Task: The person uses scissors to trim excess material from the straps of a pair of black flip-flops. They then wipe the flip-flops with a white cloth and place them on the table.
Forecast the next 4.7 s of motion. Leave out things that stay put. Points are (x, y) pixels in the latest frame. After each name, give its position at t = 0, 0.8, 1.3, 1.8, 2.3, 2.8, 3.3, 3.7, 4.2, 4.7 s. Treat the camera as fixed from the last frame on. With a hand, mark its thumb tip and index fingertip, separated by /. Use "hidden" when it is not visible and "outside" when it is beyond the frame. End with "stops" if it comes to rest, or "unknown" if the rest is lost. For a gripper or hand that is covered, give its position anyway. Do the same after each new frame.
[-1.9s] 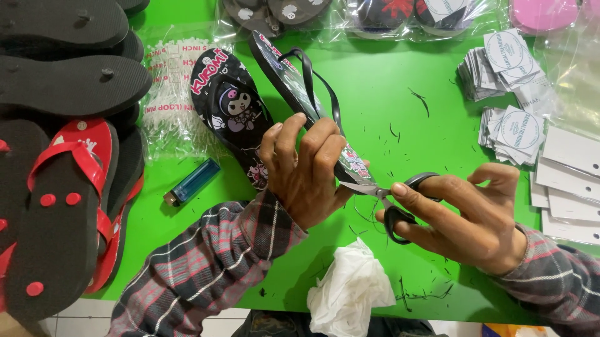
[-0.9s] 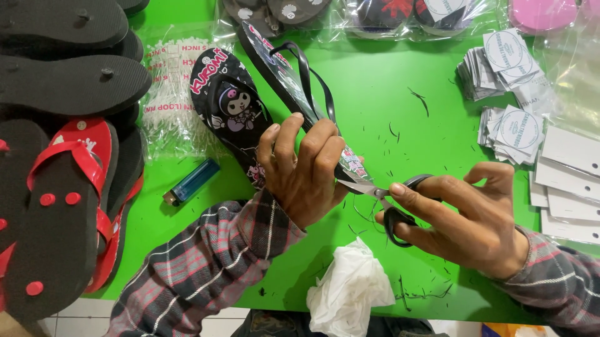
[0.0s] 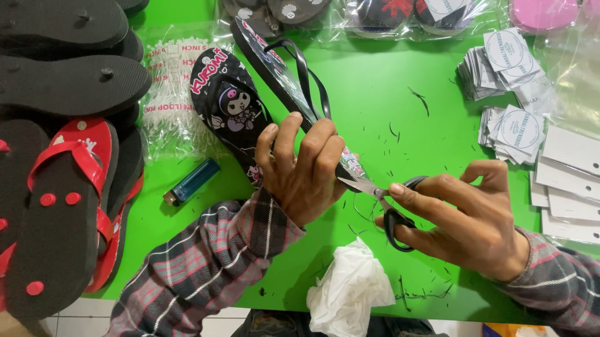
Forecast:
black Kuromi flip-flop: (294, 99) (289, 96) (285, 94) (286, 94) (298, 97) (288, 99) (331, 115) (334, 118) (331, 123) (331, 123)
black-handled scissors: (383, 195) (384, 194) (384, 194) (386, 193) (406, 140) (416, 137) (412, 143) (428, 140) (466, 152) (467, 159)
left hand: (358, 169)/(336, 144) (337, 149)/(333, 142) (319, 143)/(335, 141) (321, 142)/(335, 140) (350, 161)/(325, 133) (300, 140)/(257, 118) (328, 166)/(359, 168) (343, 201)/(342, 156) (326, 151)/(307, 121) (327, 112)/(279, 86)
right hand: (384, 214)/(393, 190) (388, 217)/(396, 194) (387, 219)/(394, 194) (397, 216)/(397, 193) (418, 171)/(420, 136) (431, 163)/(427, 132) (425, 175)/(422, 138) (444, 170)/(443, 137) (476, 177)/(481, 152) outside/(348, 275)

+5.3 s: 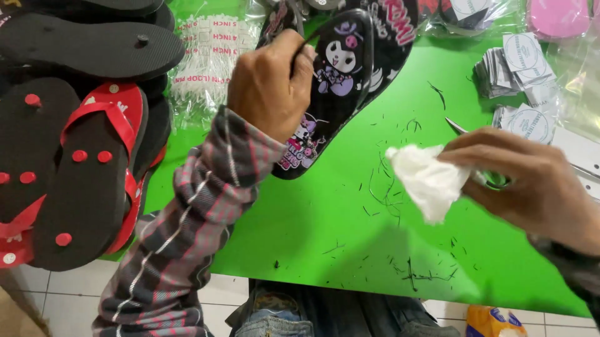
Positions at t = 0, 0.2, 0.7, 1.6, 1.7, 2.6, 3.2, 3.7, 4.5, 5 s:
black Kuromi flip-flop: (342, 86) (295, 59) (250, 47) (274, 68) (273, 67) (293, 56) (311, 64) (338, 80) (363, 114) (363, 114)
black Kuromi flip-flop: (279, 28) hidden hidden hidden hidden (238, 1) (256, 1) (285, 29) (299, 77) (297, 81)
crumpled white cloth: (428, 178) (413, 69) (349, 130) (245, 231) (250, 237) (322, 126) (423, 97) (389, 148) (398, 192) (486, 288)
left hand: (309, 46)/(306, 53) outside/(248, 14) outside/(209, 29) (211, 20)/(215, 52) (210, 23)/(224, 40) (234, 21)/(244, 47) (256, 29)/(261, 45) (295, 56)/(294, 65) (349, 90)/(350, 77) (350, 88)/(350, 67)
right hand: (458, 186)/(443, 162) (443, 80)/(429, 49) (299, 75)/(292, 70) (258, 227)/(227, 225) (256, 249)/(250, 245) (339, 116)/(317, 109) (443, 94)/(421, 87) (413, 153)/(387, 138) (422, 207)/(394, 190) (509, 298)/(483, 292)

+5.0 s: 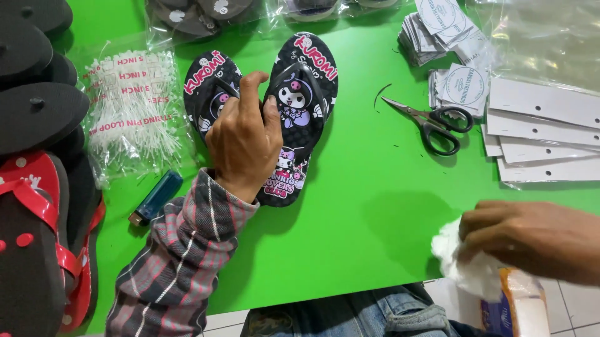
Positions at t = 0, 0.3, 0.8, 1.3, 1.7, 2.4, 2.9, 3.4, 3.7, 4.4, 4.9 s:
black Kuromi flip-flop: (296, 118) (304, 118) (304, 115) (304, 115) (304, 115) (304, 115) (304, 115) (314, 113) (311, 123) (280, 131) (241, 139)
black Kuromi flip-flop: (216, 105) (216, 104) (232, 125) (232, 125) (232, 125) (232, 125) (232, 125) (232, 125) (234, 133) (249, 147) (250, 157)
black-handled scissors: (426, 120) (426, 120) (435, 125) (402, 183) (401, 189) (409, 140) (432, 144) (433, 160) stops
crumpled white cloth: (464, 257) (415, 161) (454, 221) (406, 38) (397, 137) (471, 233) (470, 260) (367, 114) (324, 109) stops
left hand: (269, 99)/(262, 79) (297, 102)/(275, 62) (412, 110)/(411, 116) (381, 170)/(376, 179) (372, 182)/(372, 187) (385, 149)/(385, 149) (402, 153)/(416, 154) (322, 152)/(311, 124) (211, 128)/(190, 107) (222, 142)/(211, 107) (212, 138)/(194, 113)
right hand: (486, 263)/(462, 262) (432, 168)/(403, 156) (469, 236)/(443, 225) (404, 55)/(395, 43) (414, 151)/(393, 134) (493, 244)/(470, 230) (483, 264)/(475, 266) (412, 116)/(389, 99) (369, 116)/(356, 78) (311, 107)/(289, 77) (370, 65)/(357, 27)

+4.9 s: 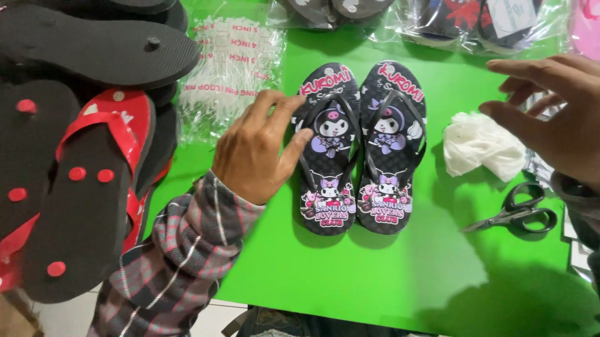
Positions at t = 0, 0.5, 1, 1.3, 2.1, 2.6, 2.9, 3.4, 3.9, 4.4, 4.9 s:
thin white plastic loop pin: hidden hidden hidden hidden hidden hidden hidden (250, 106) (274, 105) (367, 70) (425, 136)
left hand: (310, 131)/(301, 100) (226, 150)/(220, 155) (202, 134)/(214, 104) (226, 116)/(227, 105) (249, 120)/(247, 108) (244, 112)/(238, 108) (235, 106)/(229, 105) (251, 109)/(245, 112) (254, 108)/(244, 113) (277, 132)/(252, 95) (386, 166)/(398, 137)
right hand: (489, 108)/(492, 68) (449, 145)/(445, 108) (268, 162)/(242, 116) (259, 146)/(255, 127) (271, 107)/(264, 107) (270, 106)/(264, 106) (269, 112)/(260, 98) (264, 111)/(250, 101) (287, 98)/(283, 90) (393, 68)/(393, 58) (481, 125)/(479, 127)

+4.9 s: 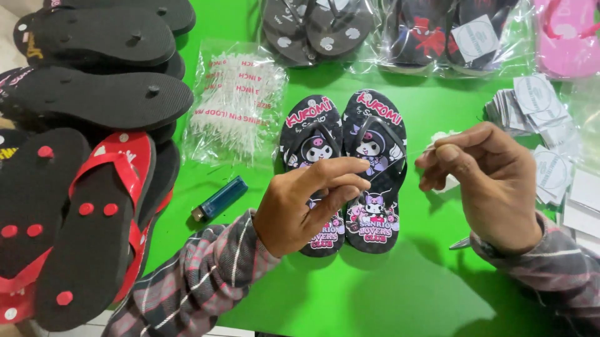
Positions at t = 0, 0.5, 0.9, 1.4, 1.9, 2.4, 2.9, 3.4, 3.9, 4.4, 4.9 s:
black-handled scissors: (465, 243) (465, 243) (465, 243) (465, 243) (498, 230) (465, 247) (436, 223) (406, 231) (403, 238) stops
thin white plastic loop pin: (398, 161) (388, 179) (376, 189) (330, 193) (349, 189) (349, 200) (356, 206) (367, 216) (368, 222) stops
left hand: (355, 192)/(363, 166) (352, 206)/(363, 196) (346, 202)/(351, 192) (332, 196)/(334, 189) (343, 195)/(345, 194) (342, 204)/(346, 217) (347, 207)/(350, 216) (362, 221)/(360, 232) (364, 225)/(357, 237) stops
right hand: (445, 149)/(446, 150) (423, 179)/(419, 177) (417, 195)/(415, 188) (473, 177)/(471, 158) (533, 242)/(518, 208) (497, 271)/(468, 224) (439, 239)/(430, 206) (413, 250)/(419, 224) (414, 258)/(412, 231) (421, 259)/(416, 232) (416, 258)/(414, 232)

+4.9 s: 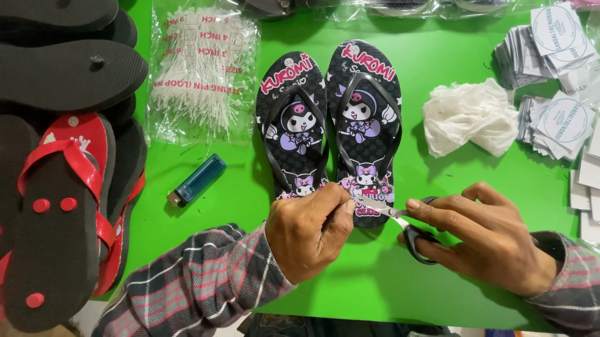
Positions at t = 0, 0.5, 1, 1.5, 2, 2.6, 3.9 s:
black-handled scissors: (397, 214) (404, 211) (400, 214) (401, 213) (473, 158) (476, 163) hidden
thin white plastic loop pin: (356, 198) (358, 194) (357, 195) (358, 196) (335, 164) (286, 164) (350, 121)
left hand: (349, 204)/(342, 212) (351, 198)/(350, 201) (352, 204)/(345, 209) (353, 203)/(346, 207) (330, 172)/(330, 167) (345, 191)/(349, 181) (302, 134)/(300, 133)
right hand: (412, 232)/(409, 205) (412, 232)/(415, 202) (411, 233)/(410, 203) (415, 231)/(411, 204) (476, 187)/(479, 162) (484, 194)/(468, 165) (392, 130)/(390, 120)

